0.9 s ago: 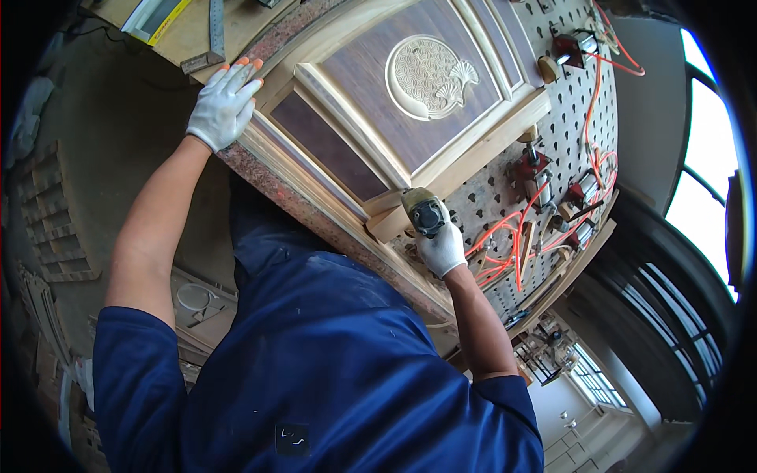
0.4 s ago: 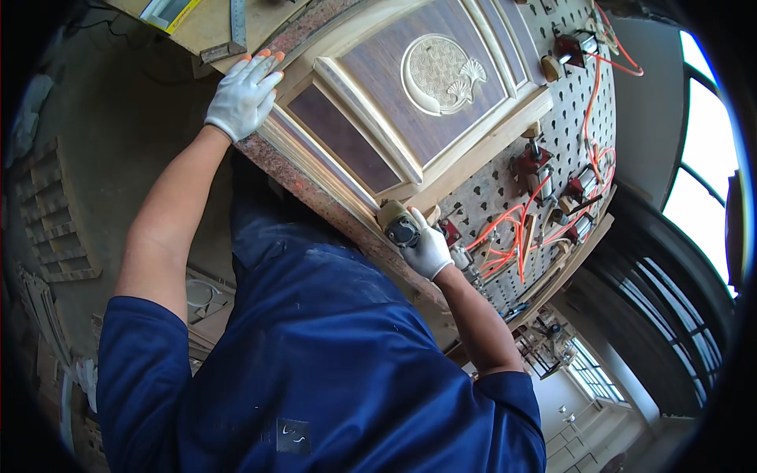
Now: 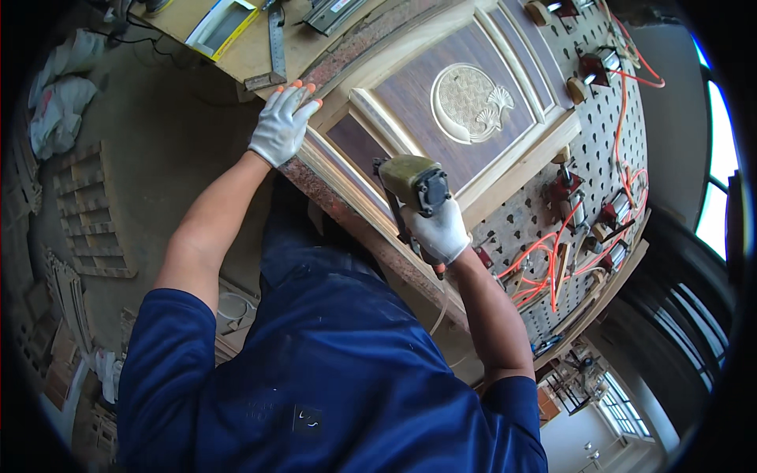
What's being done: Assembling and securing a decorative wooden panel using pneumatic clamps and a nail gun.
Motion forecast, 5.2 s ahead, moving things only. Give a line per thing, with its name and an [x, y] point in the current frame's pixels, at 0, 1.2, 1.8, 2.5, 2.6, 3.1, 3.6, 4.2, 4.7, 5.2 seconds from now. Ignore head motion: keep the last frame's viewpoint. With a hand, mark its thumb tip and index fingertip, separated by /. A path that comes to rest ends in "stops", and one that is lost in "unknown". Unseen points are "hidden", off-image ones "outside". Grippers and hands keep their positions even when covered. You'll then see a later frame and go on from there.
olive-green pneumatic nail gun with air hose: [414, 195] [323, 135] [515, 187] [392, 246] [392, 247] [390, 247] [391, 244] [454, 251] [512, 249] [510, 234]
left hand: [298, 118]/[305, 99] [264, 112]/[256, 101] [413, 209]/[430, 160] [350, 217]/[370, 209] [351, 218]/[372, 210] [348, 219]/[369, 210] [348, 217]/[367, 208] [352, 203]/[363, 188] [282, 103]/[285, 85] [252, 93]/[230, 72]
right hand: [409, 209]/[407, 195] [339, 146]/[340, 146] [541, 184]/[538, 168] [395, 257]/[394, 253] [395, 257]/[393, 251] [394, 257]/[391, 251] [393, 251]/[391, 246] [461, 265]/[454, 260] [501, 238]/[516, 229] [522, 223]/[523, 218]

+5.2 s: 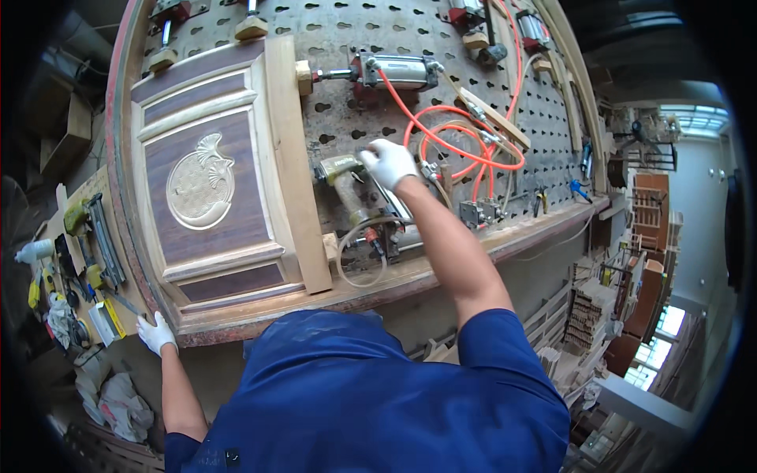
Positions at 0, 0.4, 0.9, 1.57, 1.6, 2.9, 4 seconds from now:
left hand: [155, 313]/[138, 315] [193, 333]/[174, 333] [197, 331]/[186, 330] [191, 293]/[190, 302] [191, 293]/[190, 302] [177, 307]/[177, 306] [226, 345]/[220, 338]
right hand: [372, 162]/[374, 153] [420, 186]/[423, 178] [485, 216]/[493, 207] [502, 250]/[502, 246] [502, 250]/[501, 245] [505, 271]/[503, 261] [408, 157]/[406, 140]

